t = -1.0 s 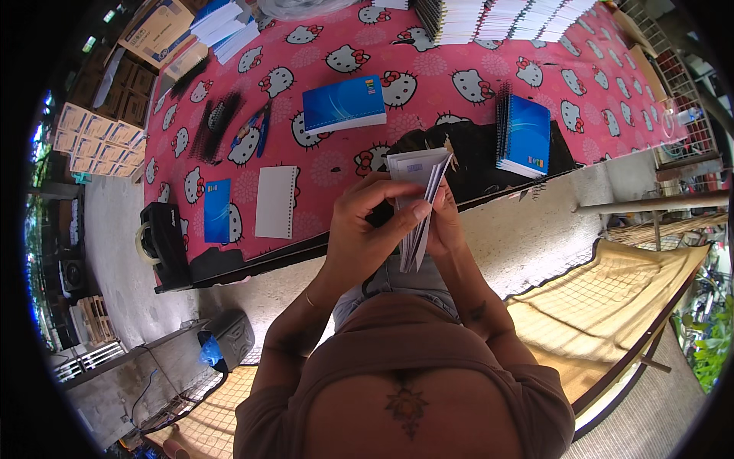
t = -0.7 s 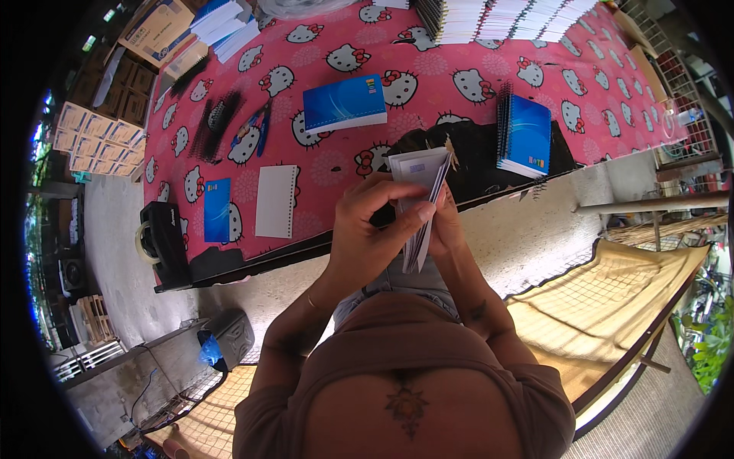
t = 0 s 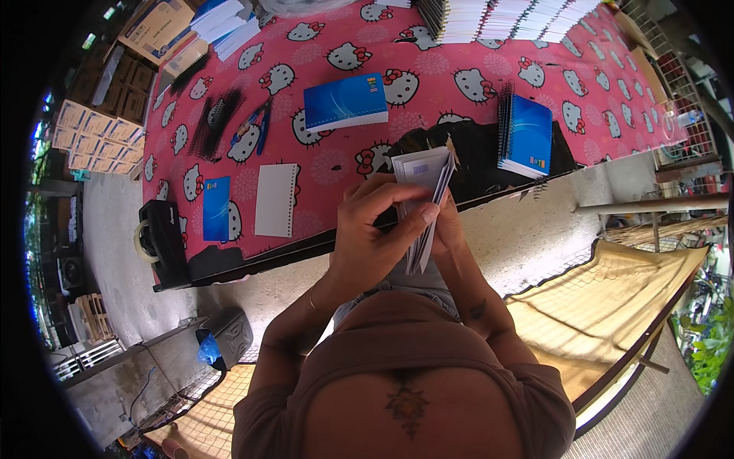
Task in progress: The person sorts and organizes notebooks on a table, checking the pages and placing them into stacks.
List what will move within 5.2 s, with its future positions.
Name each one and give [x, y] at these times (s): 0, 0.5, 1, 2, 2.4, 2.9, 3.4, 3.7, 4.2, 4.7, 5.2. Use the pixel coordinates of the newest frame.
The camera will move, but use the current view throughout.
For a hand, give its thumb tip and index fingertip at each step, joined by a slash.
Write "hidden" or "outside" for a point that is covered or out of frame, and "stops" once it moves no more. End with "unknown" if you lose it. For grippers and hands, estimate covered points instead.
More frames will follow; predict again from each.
bundle of white notebook pages: [423, 199] [423, 199] [424, 199] [424, 197] [423, 197] [421, 196] [422, 196] [422, 196] [421, 197] [423, 196] [421, 173]
left hand: [425, 211]/[425, 194] [426, 212]/[425, 196] [426, 213]/[425, 196] [422, 209]/[421, 193] [424, 209]/[421, 193] [424, 208]/[419, 191] [421, 209]/[418, 191] [415, 204]/[416, 188] [416, 207]/[419, 188] [423, 207]/[425, 187] [408, 200]/[374, 136]

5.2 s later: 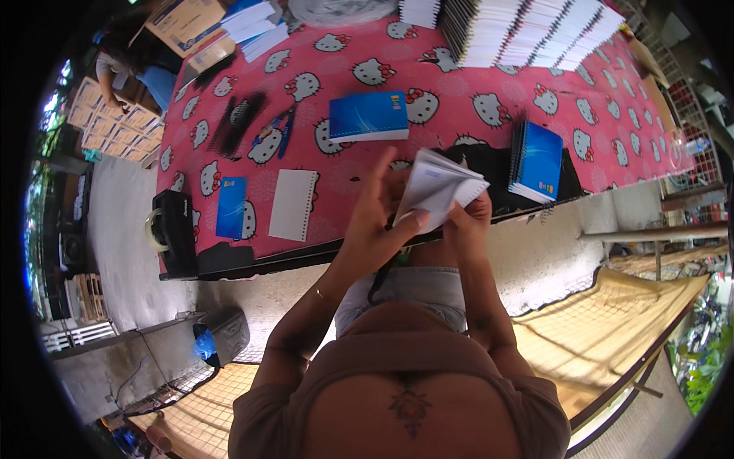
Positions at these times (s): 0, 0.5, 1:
bundle of white notebook pages: [437, 190] [426, 196] [422, 192]
left hand: [423, 215]/[395, 152] [419, 210]/[406, 179] [415, 208]/[403, 184]
right hand: [447, 201]/[456, 178] [423, 209]/[434, 187] [419, 206]/[427, 189]

